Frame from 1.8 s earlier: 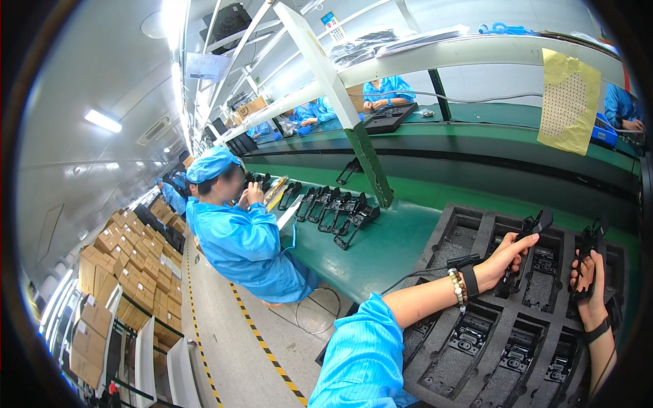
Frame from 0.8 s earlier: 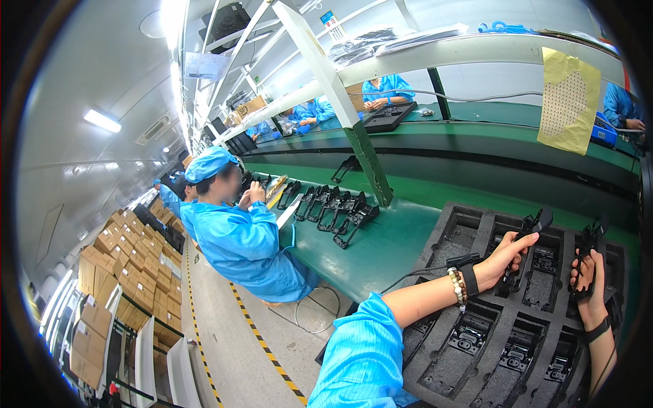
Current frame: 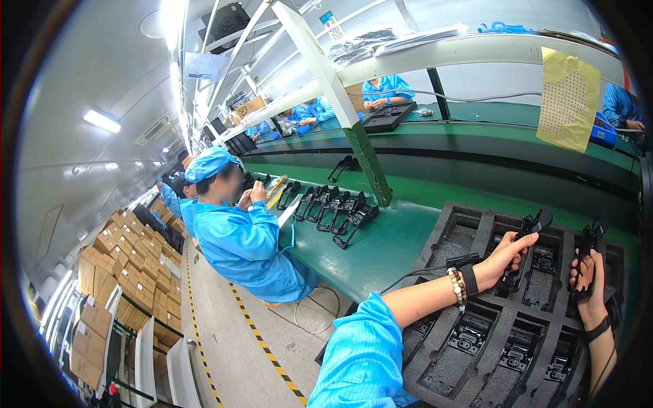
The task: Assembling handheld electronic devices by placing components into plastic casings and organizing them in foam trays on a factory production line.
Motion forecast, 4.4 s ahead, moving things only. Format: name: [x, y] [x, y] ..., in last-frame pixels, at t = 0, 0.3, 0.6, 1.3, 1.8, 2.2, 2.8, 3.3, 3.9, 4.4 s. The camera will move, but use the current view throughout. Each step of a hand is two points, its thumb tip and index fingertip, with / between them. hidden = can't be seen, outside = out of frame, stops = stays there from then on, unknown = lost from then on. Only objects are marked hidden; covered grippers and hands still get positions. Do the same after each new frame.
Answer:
black plastic device casing: [524, 245] [524, 245] [524, 245] [525, 245] [524, 245] [523, 245] [524, 239] [523, 227] [529, 243] [531, 221]
black plastic device casing: [587, 252] [586, 252] [586, 252] [586, 253] [587, 253] [586, 253] [586, 249] [561, 249] [551, 276] [583, 245]

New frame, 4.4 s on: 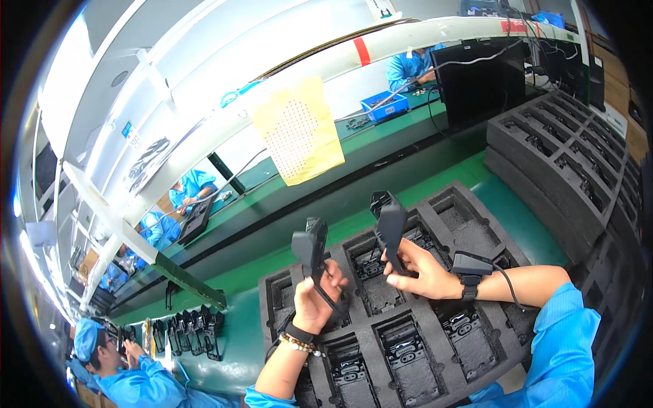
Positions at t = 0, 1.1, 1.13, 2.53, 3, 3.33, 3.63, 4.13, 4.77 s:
black plastic device casing: [316, 260] [289, 231] [288, 232] hidden [284, 260] stops
black plastic device casing: [392, 233] [386, 240] [383, 240] [362, 215] stops
black plastic device casing: [304, 394] [304, 394] [304, 394] [304, 394] [304, 394] [304, 394] [304, 394] [294, 380] [268, 325]
black plastic device casing: [518, 321] [518, 321] [518, 321] [518, 321] [518, 321] [518, 321] [518, 321] [510, 296] [523, 258]
left hand: [309, 280]/[329, 262] [294, 236]/[284, 225] [292, 236]/[285, 224] [306, 223]/[309, 207] [318, 341]/[310, 318] [303, 404]/[282, 378] [292, 393]/[279, 366] [284, 384]/[277, 354] [249, 315]/[239, 279]
right hand: [388, 283]/[383, 234] [397, 238]/[387, 255] [391, 237]/[382, 254] [425, 243]/[424, 224] [426, 238]/[423, 224] [490, 266]/[484, 239] [531, 292]/[524, 258] [534, 291]/[519, 255] [535, 243]/[514, 208]

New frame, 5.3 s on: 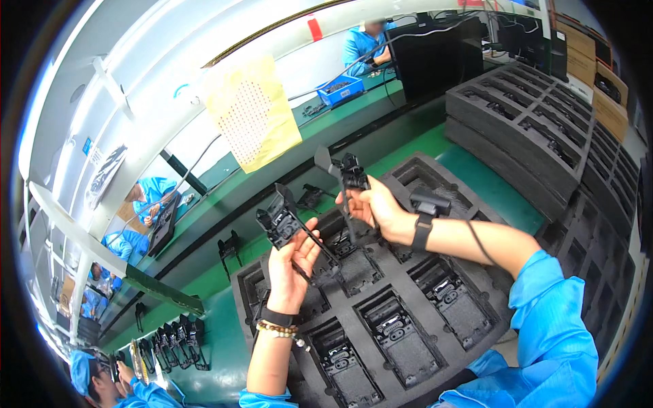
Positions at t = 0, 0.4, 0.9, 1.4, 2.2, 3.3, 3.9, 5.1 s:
black plastic device casing: [293, 237] [285, 229] [282, 236] [283, 240] [292, 248] [292, 247] [262, 246] [282, 237]
black plastic device casing: [349, 189] [331, 201] [324, 214] [324, 208] [315, 229] [321, 214] [317, 205] [316, 217]
left hand: [292, 239]/[294, 222] [297, 252]/[301, 236] [259, 246]/[291, 227] [259, 247]/[291, 226] [291, 245]/[305, 240] [288, 244]/[309, 243] [261, 246]/[276, 247] [283, 245]/[282, 250]
right hand: [357, 193]/[349, 181] [343, 211]/[333, 186] [337, 227]/[323, 196] [338, 199]/[323, 203] [324, 241]/[324, 242] [333, 210]/[319, 231] [338, 198]/[321, 210] [336, 210]/[327, 220]

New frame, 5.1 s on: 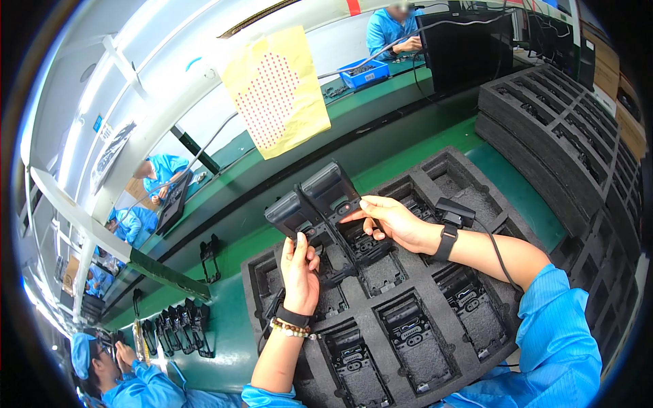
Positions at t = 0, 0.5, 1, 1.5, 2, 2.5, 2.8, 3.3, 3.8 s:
black plastic device casing: [342, 209] [341, 207] [344, 205] [376, 196] [353, 203] [341, 207] [333, 216] [335, 220] [335, 221]
left hand: [302, 235]/[300, 239] [300, 234]/[302, 229] [295, 234]/[304, 222] [284, 233]/[314, 218] [297, 233]/[312, 217] [320, 242]/[304, 220] [323, 244]/[301, 222] stops
right hand: [362, 202]/[351, 211] [362, 200]/[350, 210] [364, 196]/[351, 208] [372, 187]/[360, 210] [363, 192]/[341, 218] [350, 224]/[338, 213] [347, 247]/[339, 210] stops

